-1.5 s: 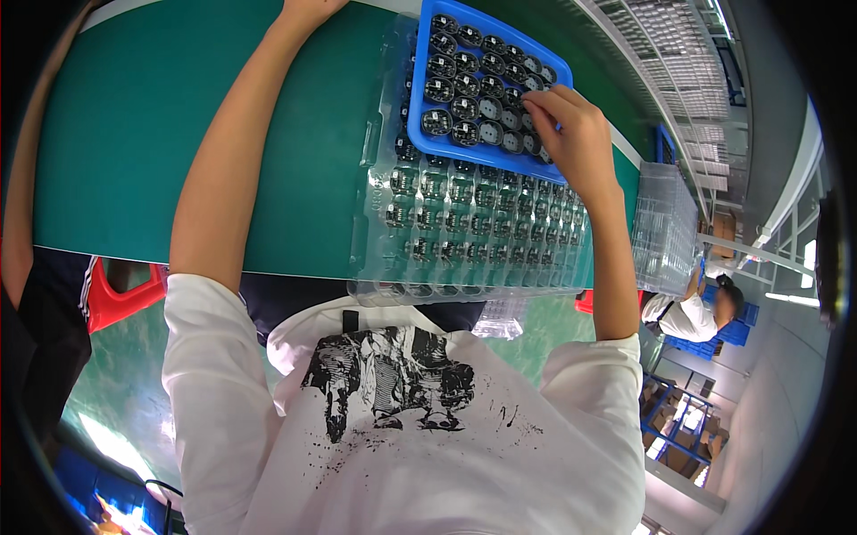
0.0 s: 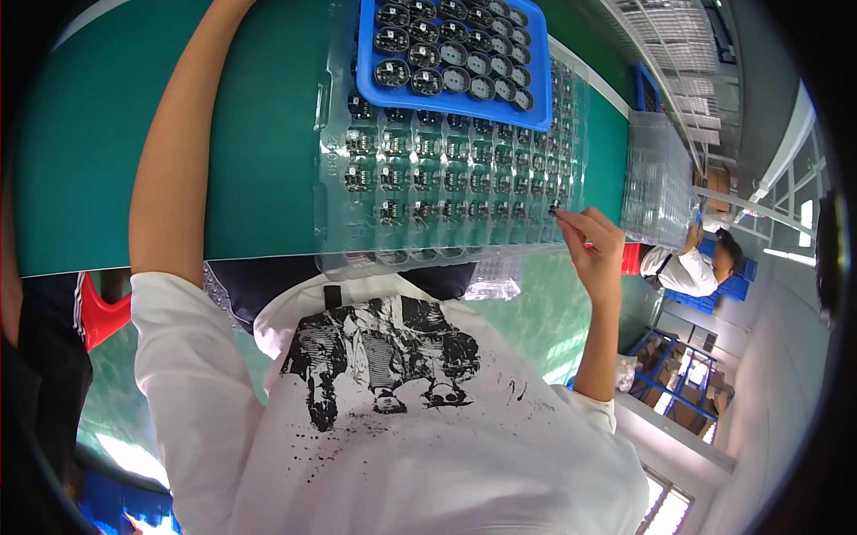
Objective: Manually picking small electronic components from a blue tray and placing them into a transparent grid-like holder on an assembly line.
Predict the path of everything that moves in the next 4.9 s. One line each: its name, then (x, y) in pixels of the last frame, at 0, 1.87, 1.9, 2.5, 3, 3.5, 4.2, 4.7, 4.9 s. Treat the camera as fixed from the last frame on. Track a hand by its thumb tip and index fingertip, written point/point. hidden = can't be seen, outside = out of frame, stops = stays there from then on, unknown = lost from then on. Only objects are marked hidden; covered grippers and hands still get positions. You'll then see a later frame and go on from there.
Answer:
small black circuit component: (553, 209) (459, 55) (459, 55) (490, 67) (483, 67) hidden hidden hidden hidden
small black circuit component: hidden hidden hidden hidden hidden hidden (522, 211) (498, 205) (497, 210)
right hand: (559, 225)/(557, 215) (474, 64)/(469, 54) (476, 64)/(471, 53) (507, 77)/(502, 65) (500, 73)/(496, 64) (502, 85)/(504, 71) (532, 225)/(530, 217) (506, 223)/(504, 214) (504, 230)/(503, 220)

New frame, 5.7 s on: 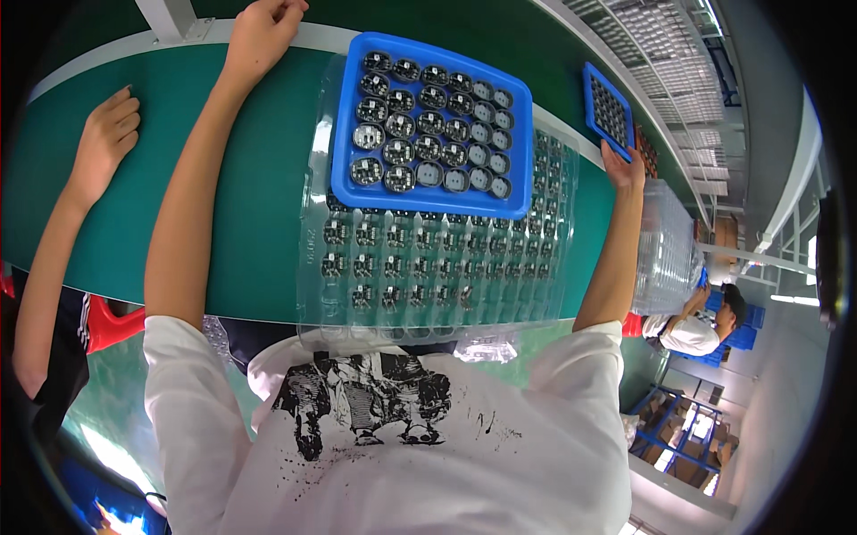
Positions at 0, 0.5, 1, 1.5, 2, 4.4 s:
blue tray of grey round housings: (609, 111) (603, 95) (593, 70) (418, 117) (243, 150) hidden
orange fixture plate with round parts: (647, 151) (647, 151) (647, 151) (647, 151) (647, 151) (618, 95)
left hand: (292, 8)/(298, 7) (291, 11)/(296, 12) (303, 8)/(308, 5) (256, 226)/(256, 206) (179, 311)/(222, 234) (297, 11)/(301, 12)
right hand: (628, 145)/(611, 142) (621, 122)/(617, 126) (635, 106)/(636, 110) (572, 137)/(538, 119) (287, 126)/(281, 128) (629, 117)/(621, 108)

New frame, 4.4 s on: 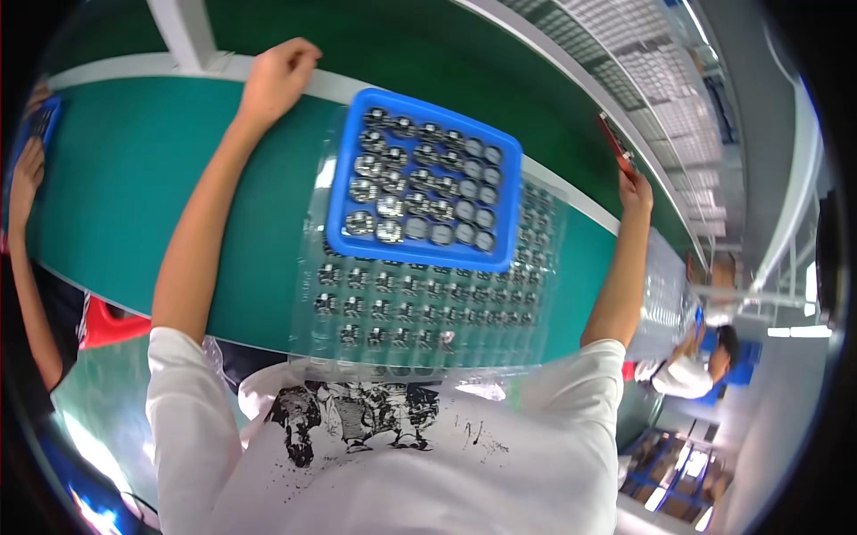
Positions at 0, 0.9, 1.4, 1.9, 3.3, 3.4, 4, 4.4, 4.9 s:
orange fixture plate with round parts: (616, 144) (133, 266) (125, 213) (131, 208) (135, 197) stops
small black circuit component: hidden hidden hidden hidden hidden hidden (514, 269) (528, 265) (533, 270)
left hand: (307, 56)/(311, 57) (348, 78)/(349, 73) (347, 76)/(343, 78) (347, 73)/(344, 75) (325, 66)/(325, 62) stops
right hand: (627, 166)/(620, 157) (214, 231)/(211, 202) (156, 196)/(160, 188) (149, 205)/(164, 202) (538, 291)/(540, 277) (531, 289)/(535, 272) (519, 280)/(521, 274) (534, 276)/(536, 273) (539, 280)/(536, 272)

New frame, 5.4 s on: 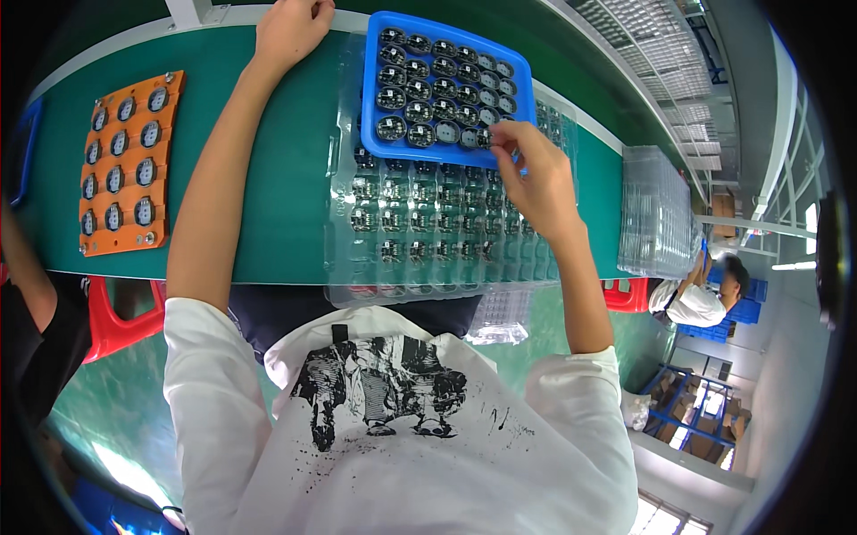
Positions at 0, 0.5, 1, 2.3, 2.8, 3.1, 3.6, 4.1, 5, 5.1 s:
small black circuit component: hidden hidden hidden (526, 201) (529, 200) (539, 189) (513, 148) (509, 143) (448, 132) (448, 132)
right hand: (501, 149)/(496, 130) (489, 143)/(481, 125) (483, 145)/(478, 130) (539, 223)/(542, 209) (536, 199)/(539, 199) (549, 188)/(549, 189) (522, 141)/(524, 141) (524, 146)/(525, 136) (462, 137)/(461, 128) (462, 138)/(461, 130)

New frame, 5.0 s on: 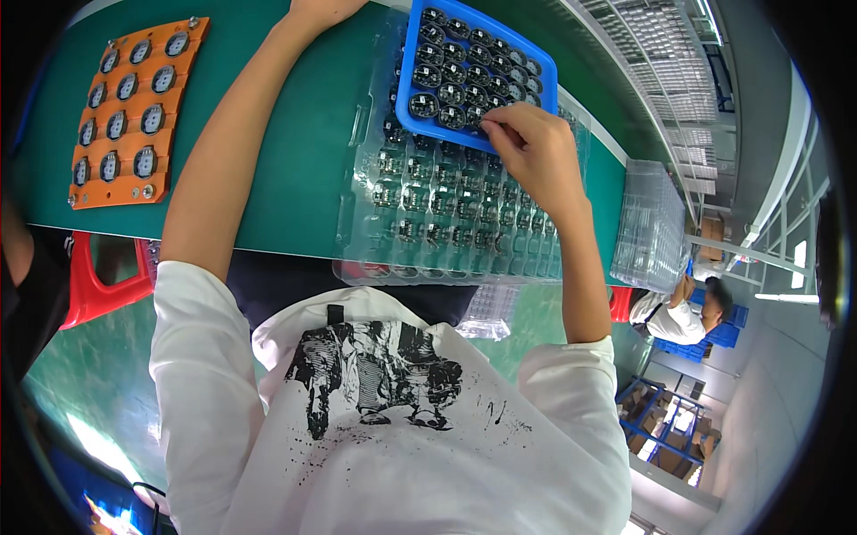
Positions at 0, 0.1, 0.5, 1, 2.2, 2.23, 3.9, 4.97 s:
right hand: (490, 127)/(490, 119) (490, 128)/(489, 120) (487, 130)/(486, 123) (519, 241)/(520, 224) (539, 60)/(540, 55) (537, 60)/(538, 55) (547, 70)/(546, 65) (546, 73)/(544, 68)

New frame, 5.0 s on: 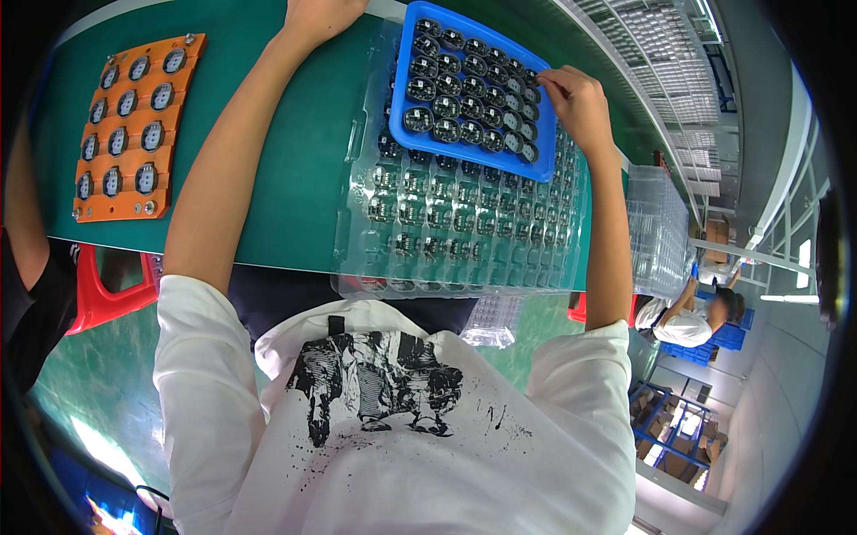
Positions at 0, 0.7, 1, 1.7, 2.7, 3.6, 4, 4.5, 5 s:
small black circuit component: (477, 249) (477, 249) (480, 248) (535, 95) (531, 93) hidden hidden hidden hidden
small black circuit component: (457, 247) (457, 247) (457, 247) (457, 247) (457, 247) (455, 248) (536, 95) (520, 84) (516, 88)
right hand: (544, 81)/(542, 75) (509, 198)/(520, 191) (483, 268)/(487, 258) (548, 100)/(549, 94) (540, 99)/(537, 93) (469, 261)/(468, 255) (550, 103)/(547, 99) (529, 85)/(529, 81) (525, 89)/(525, 86)

